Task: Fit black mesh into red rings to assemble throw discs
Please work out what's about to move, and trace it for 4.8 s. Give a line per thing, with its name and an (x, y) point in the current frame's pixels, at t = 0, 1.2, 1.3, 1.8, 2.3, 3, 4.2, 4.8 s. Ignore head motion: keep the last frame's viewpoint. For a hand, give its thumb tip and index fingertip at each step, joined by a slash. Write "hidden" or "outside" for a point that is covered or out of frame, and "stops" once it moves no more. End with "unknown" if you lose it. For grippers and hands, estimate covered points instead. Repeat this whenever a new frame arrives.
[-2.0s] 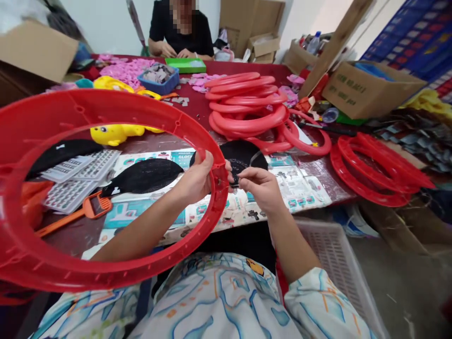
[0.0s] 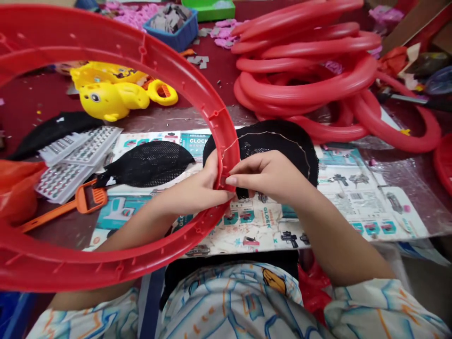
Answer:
red plastic ring: (109, 148) (129, 195) (133, 195) (140, 184) (125, 175) (125, 163) (130, 169) (132, 162)
thin wire light string: (270, 135) (270, 142) (270, 140) (284, 136) (278, 143) (279, 141) (269, 162) (273, 167)
left hand: (236, 196)/(237, 156) (242, 200)/(242, 170) (239, 200)/(243, 171) (249, 194)/(250, 157) (238, 191)/(249, 153) (241, 192)/(249, 151) (239, 198)/(254, 167) (243, 189)/(250, 150)
right hand: (221, 182)/(229, 180) (222, 184)/(228, 189) (221, 181)/(228, 188) (229, 172)/(237, 179) (229, 174)/(236, 180) (236, 175)/(242, 181) (244, 182)/(243, 184) (246, 179)/(243, 184)

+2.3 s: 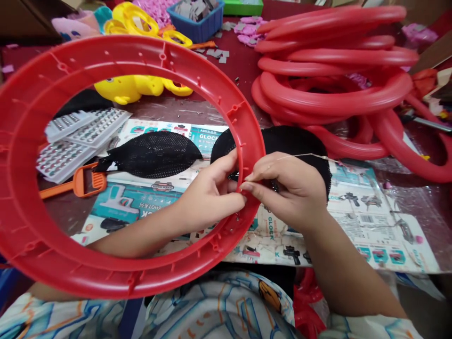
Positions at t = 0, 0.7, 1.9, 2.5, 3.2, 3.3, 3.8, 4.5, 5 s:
red plastic ring: (131, 168) (133, 155) (137, 161) (140, 154) (139, 147) (140, 146) (143, 158) (133, 154) (133, 161)
thin wire light string: (304, 156) (302, 153) (287, 173) (291, 180) (295, 181) (295, 183) (296, 190) (300, 199) (293, 179)
left hand: (248, 200)/(266, 161) (251, 201)/(266, 159) (248, 208)/(269, 176) (254, 199)/(266, 158) (253, 211)/(262, 163) (250, 211)/(261, 165) (252, 213)/(259, 158) (254, 209)/(264, 160) (252, 199)/(251, 165)
right hand: (242, 181)/(249, 188) (249, 182)/(255, 190) (255, 191)/(254, 193) (257, 188)/(255, 193) (258, 187)/(260, 195) (257, 189)/(259, 197) (257, 196)/(256, 202) (258, 197)/(259, 205) (253, 188)/(256, 185)

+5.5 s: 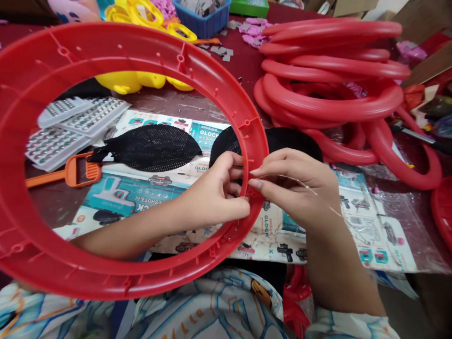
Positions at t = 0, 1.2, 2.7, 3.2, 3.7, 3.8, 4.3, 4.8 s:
red plastic ring: (131, 161) (129, 176) (122, 151) (124, 150) (143, 203) (143, 203) (125, 186) (128, 183)
thin wire light string: (300, 184) (302, 186) (294, 201) (298, 222) (301, 214) (301, 210) (298, 201) (299, 195)
left hand: (253, 203)/(250, 171) (255, 212)/(261, 179) (251, 194)/(262, 163) (248, 198)/(259, 171) (260, 186)/(254, 171) (258, 186)/(254, 172) (250, 195)/(255, 175) (248, 203)/(256, 184)
right hand: (253, 180)/(252, 178) (259, 172)/(256, 174) (250, 186)/(262, 184) (248, 187)/(264, 194) (251, 179)/(254, 171) (252, 176)/(251, 171) (249, 182)/(247, 175) (248, 181)/(251, 186)

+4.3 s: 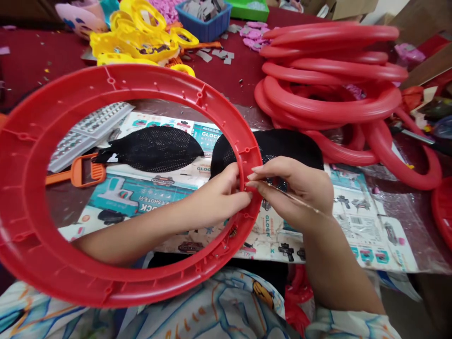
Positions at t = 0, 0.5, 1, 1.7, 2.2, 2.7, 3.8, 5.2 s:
red plastic ring: (130, 186) (132, 183) (132, 198) (130, 186) (134, 182) (134, 204) (136, 190) (132, 192)
thin wire light string: (298, 200) (299, 195) (299, 196) (293, 176) (288, 169) (296, 173) (294, 171) (294, 177)
left hand: (251, 194)/(256, 175) (249, 203)/(257, 184) (254, 187)/(259, 174) (248, 205)/(252, 189) (262, 215)/(257, 194) (256, 191)/(265, 178) (256, 221)/(253, 214) (256, 210)/(258, 199)
right hand: (250, 182)/(248, 175) (249, 181)/(252, 186) (249, 178)/(248, 183) (250, 175)/(250, 175) (247, 176)/(251, 175) (244, 177)/(245, 176) (245, 187)/(251, 181) (246, 184)/(250, 180)

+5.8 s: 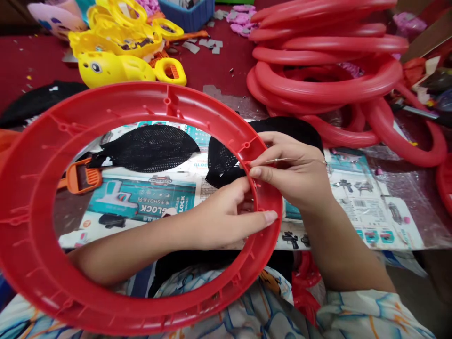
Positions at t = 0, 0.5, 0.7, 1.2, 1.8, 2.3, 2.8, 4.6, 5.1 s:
red plastic ring: (138, 207) (135, 205) (133, 203) (151, 189) (158, 208) (158, 215) (162, 219) (164, 212) (168, 212)
thin wire light string: (293, 159) (290, 166) (295, 175) (299, 186) (295, 176) (303, 184) (309, 197) (293, 230) (282, 233)
left hand: (279, 214)/(271, 195) (259, 195)/(263, 186) (255, 198)/(258, 190) (257, 210)/(257, 203) (265, 201)/(263, 194) (277, 222)/(272, 205) (280, 235)/(279, 218) (265, 212)/(259, 218) (264, 209)/(261, 212)
right hand: (243, 171)/(249, 168) (243, 179)/(245, 178) (247, 186)/(249, 187) (253, 195)/(257, 203) (246, 177)/(253, 186) (253, 193)/(259, 195) (256, 204)/(263, 210) (266, 202)/(256, 203) (271, 193)/(265, 203)

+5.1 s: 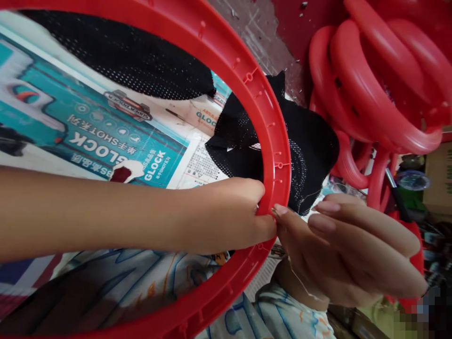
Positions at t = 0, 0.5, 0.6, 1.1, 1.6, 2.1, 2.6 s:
red plastic ring: (134, 169) (140, 173) (142, 173) (162, 180) (179, 187) (141, 195) (137, 184)
thin wire light string: (297, 275) (315, 259) (317, 256) (327, 241) (332, 270) (340, 287) hidden
left hand: (271, 223)/(264, 223) (274, 226)/(267, 228) (272, 227)/(261, 230) (272, 243)/(265, 244) (275, 254)/(269, 254) (268, 245)/(268, 241) (279, 244)/(277, 243)
right hand: (296, 215)/(282, 222) (284, 203)/(275, 210) unknown

